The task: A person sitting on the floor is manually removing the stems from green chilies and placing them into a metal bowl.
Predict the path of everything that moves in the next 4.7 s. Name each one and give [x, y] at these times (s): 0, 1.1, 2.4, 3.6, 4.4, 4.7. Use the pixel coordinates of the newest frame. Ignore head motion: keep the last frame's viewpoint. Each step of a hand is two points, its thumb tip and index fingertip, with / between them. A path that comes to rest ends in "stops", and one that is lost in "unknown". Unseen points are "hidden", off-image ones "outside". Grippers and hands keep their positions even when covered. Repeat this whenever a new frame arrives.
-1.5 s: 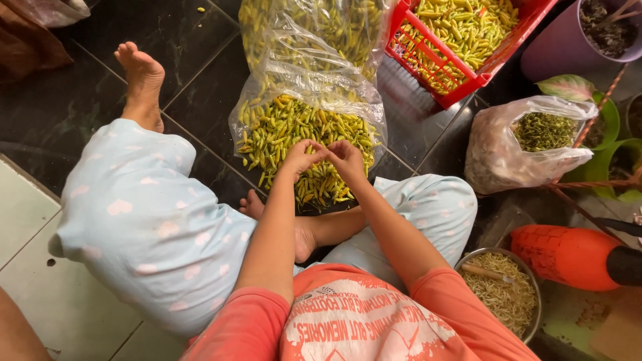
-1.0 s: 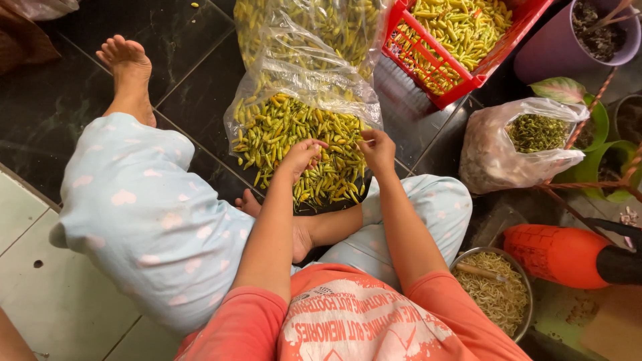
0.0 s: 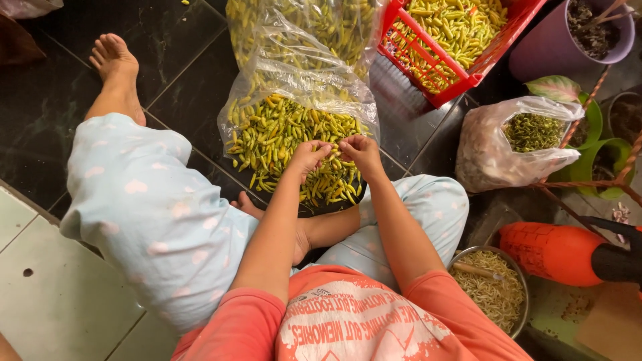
handful of green chilies: [316, 155] [318, 158] [315, 156] [311, 151] [303, 150] [309, 155]
left hand: [330, 148]/[331, 147] [336, 158]/[330, 161] [334, 152]/[330, 153] [329, 144]/[323, 143] [302, 131]/[305, 134] [320, 135]/[319, 139]
right hand: [341, 143]/[342, 143] [344, 145]/[346, 150] [336, 146]/[338, 150] [330, 148]/[334, 142] [337, 156]/[335, 151] [337, 140]/[336, 138]

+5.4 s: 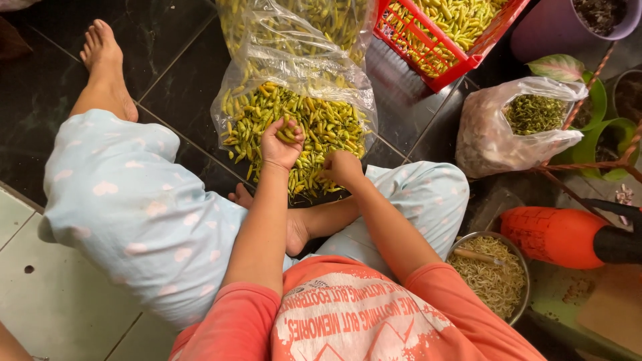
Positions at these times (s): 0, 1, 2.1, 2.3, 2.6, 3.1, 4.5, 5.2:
handful of green chilies: [287, 134] [290, 136] [302, 145] [290, 128] [295, 136] [305, 147] stops
left hand: [281, 117]/[286, 117] [281, 116]/[288, 115] [319, 133]/[318, 130] [285, 106]/[290, 102] [291, 112]/[294, 109] [314, 128]/[310, 131] [316, 136]/[313, 136] [323, 140]/[318, 139]
right hand: [323, 174]/[328, 172] [323, 171]/[317, 170] [326, 142]/[327, 143] [306, 183]/[318, 173] [322, 149]/[322, 145] [320, 142]/[325, 148] [324, 134]/[323, 136] [322, 135]/[324, 134]

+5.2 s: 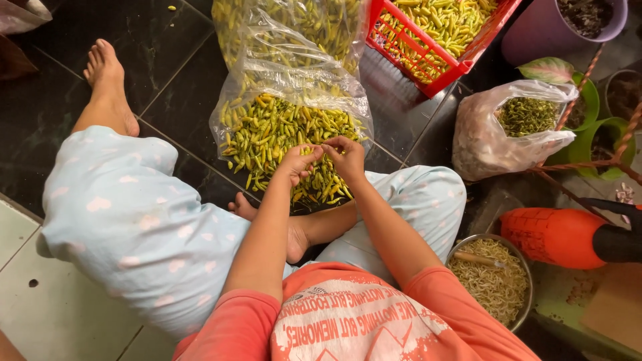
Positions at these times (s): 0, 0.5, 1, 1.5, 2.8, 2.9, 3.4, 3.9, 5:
handful of green chilies: hidden hidden hidden hidden hidden hidden [301, 143] [304, 148] [297, 164]
left hand: [324, 149]/[320, 149] [318, 153]/[321, 148] outside [314, 167]/[318, 160] [290, 146]/[291, 143] [295, 144]/[292, 141] [304, 139]/[301, 133] [313, 140]/[309, 137] [302, 146]/[299, 151]
right hand: [323, 145]/[325, 144] [359, 127]/[360, 124] [386, 125]/[386, 121] [324, 144]/[324, 134] [335, 121]/[333, 120] [330, 124]/[329, 123] [318, 137]/[318, 139] [320, 136]/[319, 143] [316, 156]/[316, 152]

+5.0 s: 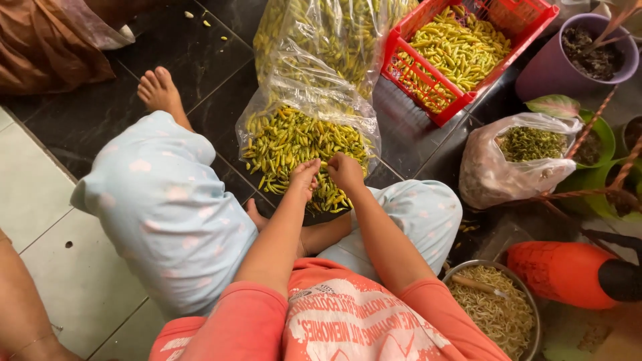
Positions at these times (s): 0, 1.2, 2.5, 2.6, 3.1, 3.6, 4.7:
handful of green chilies: [313, 175] [308, 169] hidden hidden [320, 180] [322, 186] [328, 171]
left hand: [319, 159]/[316, 164] [296, 148]/[306, 162] [339, 168]/[334, 172] [337, 164]/[334, 167] [324, 165]/[323, 171] [333, 170]/[332, 176] [339, 159]/[337, 160]
right hand: [331, 168]/[331, 164] [318, 168]/[316, 174] [344, 156]/[348, 162] [344, 160]/[346, 155] [330, 170]/[333, 168] [334, 163]/[336, 174] [339, 159]/[339, 158]

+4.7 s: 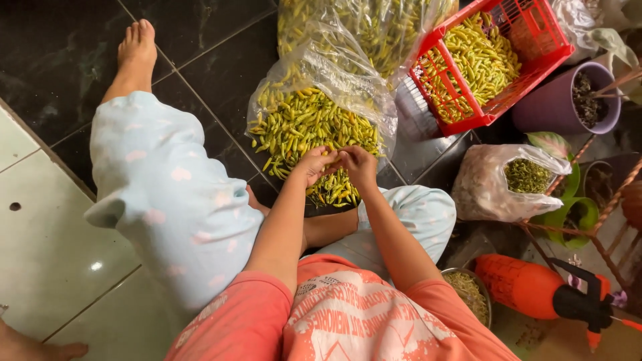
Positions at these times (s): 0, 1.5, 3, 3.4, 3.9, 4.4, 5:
handful of green chilies: [325, 161] [317, 156] [284, 136] [291, 137] [335, 170] [316, 163] [308, 156]
left hand: [340, 152]/[336, 151] [329, 141]/[327, 143] [282, 118]/[280, 119] [284, 119]/[288, 123] [353, 168]/[347, 167] [332, 160]/[328, 157] [323, 146]/[318, 144]
right hand: [341, 152]/[341, 151] [330, 147]/[331, 158] [318, 124]/[308, 119] [313, 126]/[316, 126] [354, 161]/[351, 169] [333, 149]/[334, 157] [327, 143]/[328, 138]

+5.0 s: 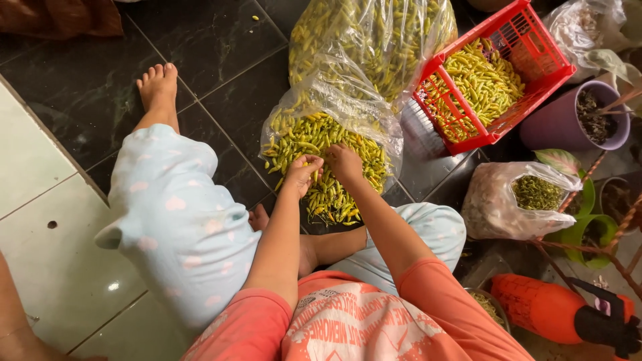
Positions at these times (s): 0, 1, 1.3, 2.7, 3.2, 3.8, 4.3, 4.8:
handful of green chilies: [309, 169] [292, 162] [293, 160] [322, 152] [314, 142] [319, 151] [329, 180] [334, 175]
left hand: [323, 160]/[318, 159] [292, 145]/[296, 143] [281, 140]/[295, 147] [326, 137]/[329, 138] [312, 129]/[315, 129] [330, 140]/[322, 136] [345, 177]/[341, 173] [341, 184]/[345, 175]
right hand: [327, 157]/[328, 152] [314, 154]/[304, 141] [319, 152]/[313, 143] [342, 196]/[352, 177] [351, 214]/[366, 206] [328, 204]/[336, 200] [348, 175]/[352, 171] [350, 176]/[350, 179]

